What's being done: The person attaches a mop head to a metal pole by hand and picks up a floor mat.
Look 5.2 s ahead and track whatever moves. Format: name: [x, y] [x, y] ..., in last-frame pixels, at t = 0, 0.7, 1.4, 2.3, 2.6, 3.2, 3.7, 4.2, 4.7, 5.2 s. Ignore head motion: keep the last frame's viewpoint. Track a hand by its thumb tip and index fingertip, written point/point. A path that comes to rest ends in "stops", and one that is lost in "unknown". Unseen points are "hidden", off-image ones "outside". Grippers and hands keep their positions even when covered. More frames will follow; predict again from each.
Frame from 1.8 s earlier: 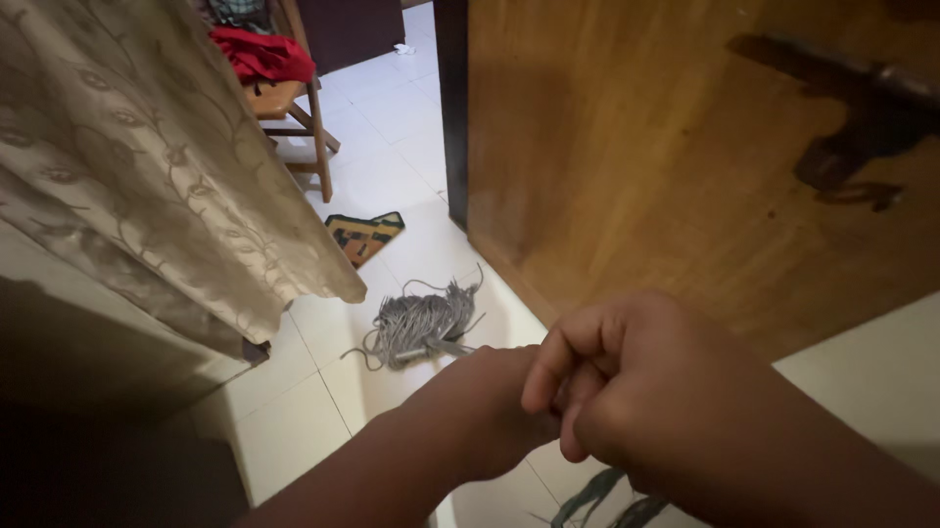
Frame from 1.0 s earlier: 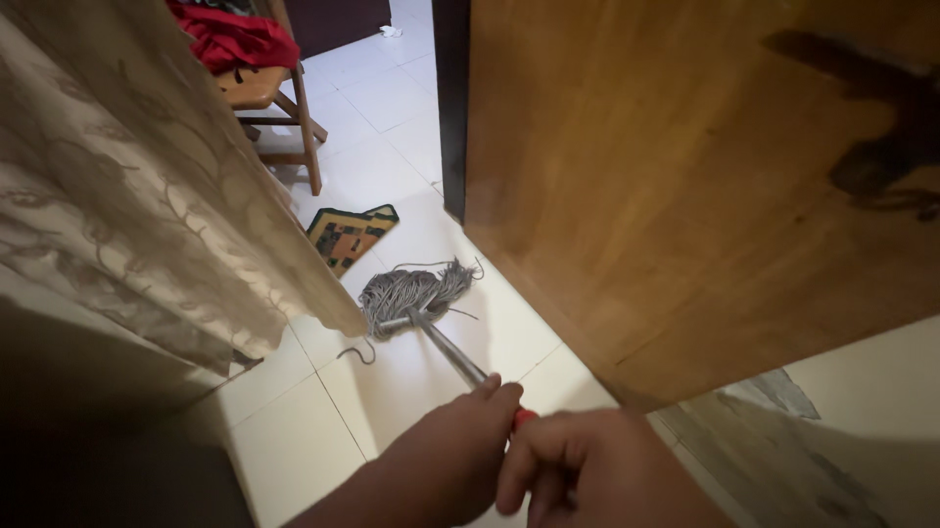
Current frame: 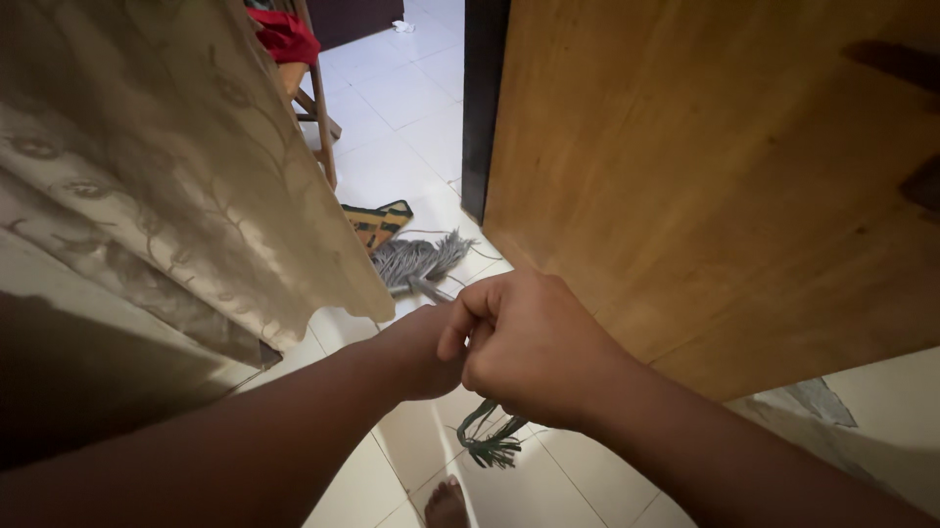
string mop with metal pole and red grip: [438, 296] [541, 465] [628, 493] [474, 359] [464, 327] [537, 449] outside [571, 464] [461, 391] [435, 332]
left hand: [485, 362]/[486, 350] [672, 513]/[651, 467] outside [559, 423]/[556, 412] [540, 387]/[535, 378] [670, 506]/[630, 463] outside/[777, 501] [761, 524]/[710, 504] [630, 449]/[595, 431] [536, 390]/[519, 378]
right hand: [492, 366]/[458, 360] outside outside [598, 448]/[553, 447] [573, 403]/[532, 398] outside/[665, 507] outside outside [699, 459]/[616, 439] [589, 393]/[519, 384]

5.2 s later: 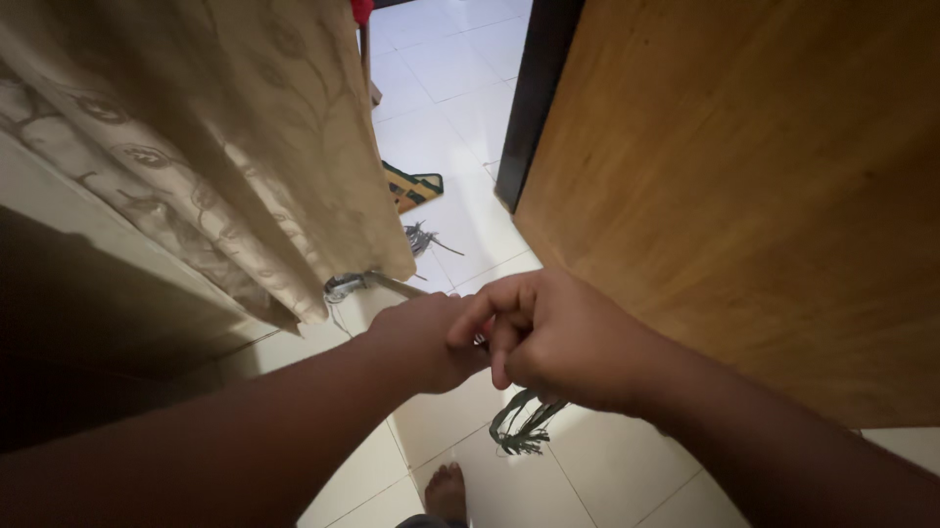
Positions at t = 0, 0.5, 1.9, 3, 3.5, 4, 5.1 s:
string mop with metal pole and red grip: [407, 290] [442, 291] [583, 364] [451, 269] [495, 317] [597, 431] [542, 331]
left hand: [494, 362]/[485, 349] [562, 342]/[553, 299] [668, 459]/[660, 444] [497, 355]/[498, 354] [584, 416]/[581, 389] outside/[716, 527] [626, 453]/[618, 419]
right hand: [521, 369]/[465, 350] [584, 321]/[537, 299] [737, 489]/[677, 445] [502, 336]/[476, 332] [601, 406]/[576, 384] outside [672, 450]/[635, 396]

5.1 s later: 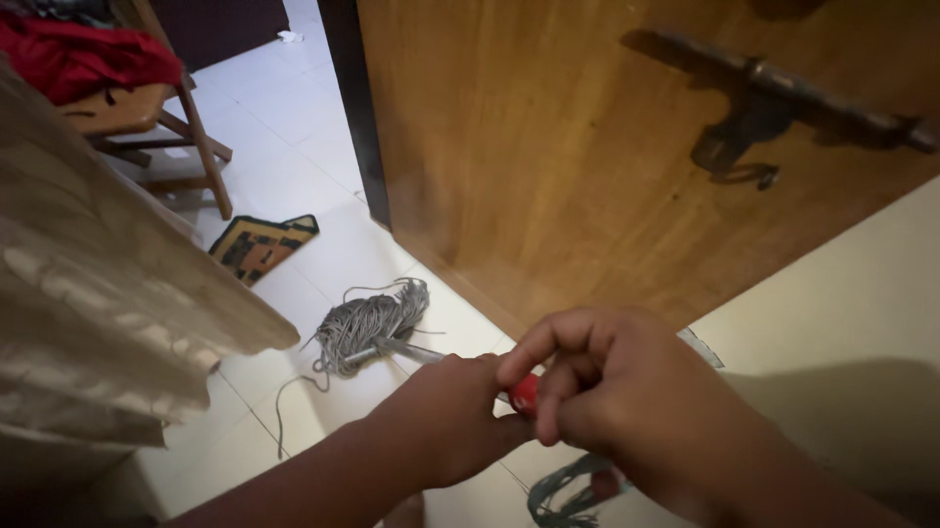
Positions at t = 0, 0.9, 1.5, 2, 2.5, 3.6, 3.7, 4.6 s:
string mop with metal pole and red grip: [423, 355] [349, 298] [439, 329] [489, 357] [451, 315] [497, 290] [501, 292] [441, 282]
left hand: [534, 437]/[524, 407] [468, 358]/[463, 324] [600, 389]/[566, 368] [624, 474]/[585, 427] [549, 389]/[533, 358] [640, 325]/[592, 314] [645, 322]/[607, 311] [550, 339]/[533, 319]
right hand: [554, 421]/[516, 384] [435, 333]/[425, 306] [627, 367]/[605, 305] [695, 492]/[647, 440] [568, 364]/[537, 332] [647, 302]/[620, 277] [661, 310]/[637, 284] [565, 316]/[545, 301]

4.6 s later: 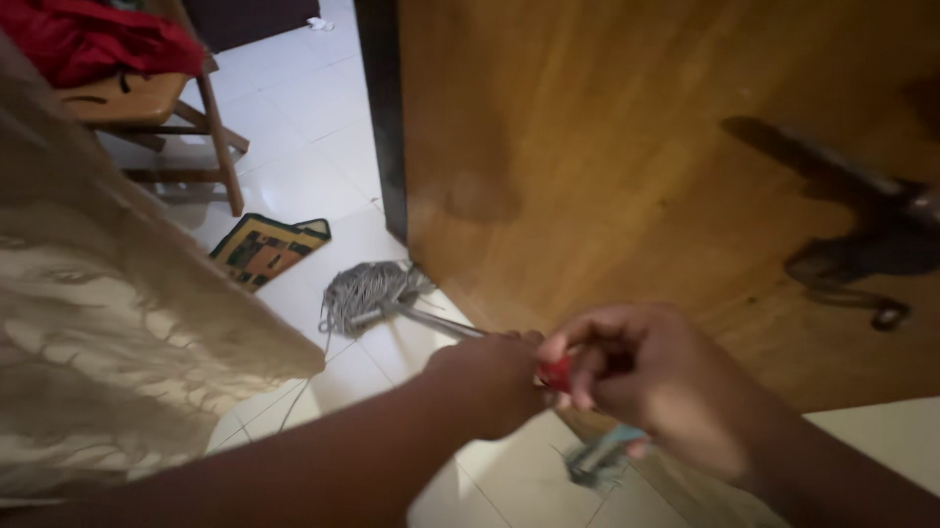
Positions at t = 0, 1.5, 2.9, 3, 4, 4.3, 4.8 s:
string mop with metal pole and red grip: [448, 326] [368, 295] [319, 222] [302, 218] [250, 184] [308, 219] [399, 236]
left hand: [558, 405]/[540, 374] [498, 339]/[491, 288] [415, 260]/[420, 251] [396, 265]/[401, 242] [354, 215]/[358, 202] [420, 257]/[416, 219] [492, 266]/[504, 243]
right hand: [582, 392]/[560, 369] [518, 285]/[513, 264] [348, 231]/[331, 232] [326, 223]/[310, 221] [309, 184]/[301, 182] [433, 234]/[437, 221] [619, 149]/[576, 222]

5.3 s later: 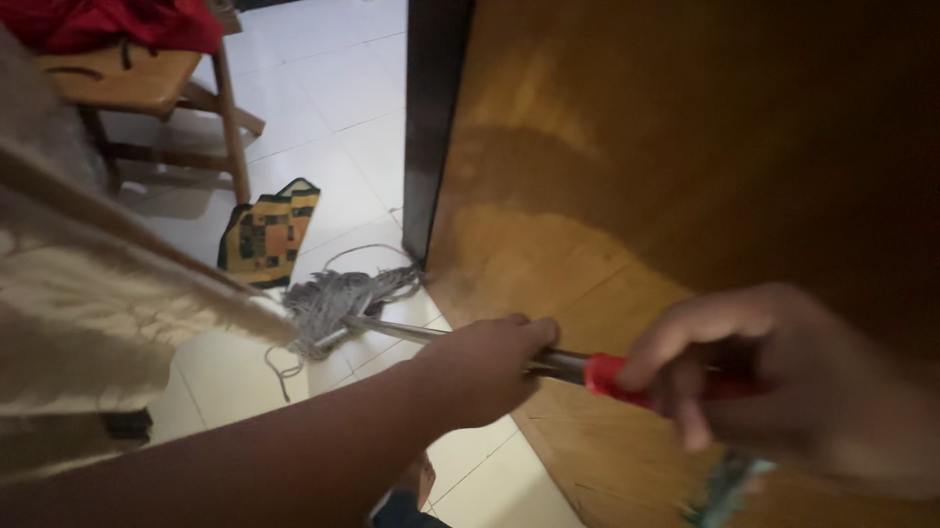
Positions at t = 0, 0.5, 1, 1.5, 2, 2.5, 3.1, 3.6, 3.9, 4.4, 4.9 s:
string mop with metal pole and red grip: [419, 334] [360, 318] [385, 375] [366, 385] [263, 359] [293, 393] [247, 418] [148, 382] [216, 381] [380, 356] [357, 349]
left hand: [528, 382]/[537, 359] [474, 385]/[458, 351] [569, 421]/[520, 398] [543, 421]/[505, 396] [385, 418]/[372, 392] [496, 404]/[455, 389] [420, 460]/[391, 437] [308, 386]/[297, 374] [386, 383]/[366, 372] [556, 373]/[528, 355] [504, 393]/[481, 377]
right hand: [689, 429]/[656, 387] [530, 397]/[475, 375] [677, 418]/[630, 373] [668, 415]/[625, 385] [421, 425]/[367, 408] [604, 377]/[526, 333] [495, 461]/[429, 445] [335, 373]/[266, 369] [447, 363]/[382, 327] [690, 345]/[629, 282] [610, 396]/[546, 351]

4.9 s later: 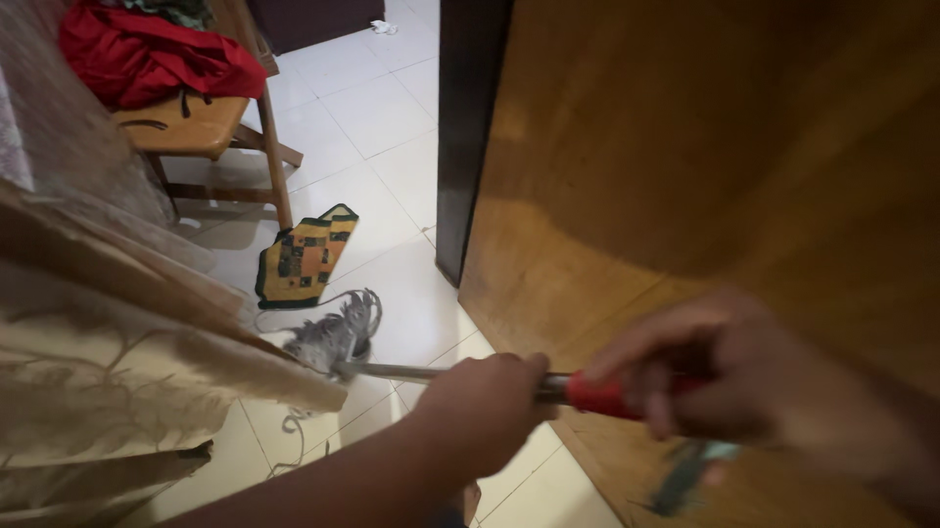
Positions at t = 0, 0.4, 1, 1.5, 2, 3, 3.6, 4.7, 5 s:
string mop with metal pole and red grip: [414, 373] [354, 370] [450, 411] [473, 414] [383, 361] [406, 325] [373, 257] [653, 221] [664, 228]
left hand: [554, 413]/[530, 398] [450, 416]/[439, 392] [599, 469]/[574, 444] [601, 483]/[571, 461] [466, 438]/[465, 405] [484, 400]/[478, 383] [519, 256]/[506, 251] [666, 245]/[628, 238] [664, 259]/[636, 245]
right hand: [663, 419]/[597, 375] [490, 429]/[431, 399] [727, 498]/[662, 402] [739, 524]/[676, 446] [489, 441]/[466, 417] [616, 455]/[601, 372] [558, 97]/[573, 131] [716, 202]/[726, 230] [733, 191]/[729, 235]

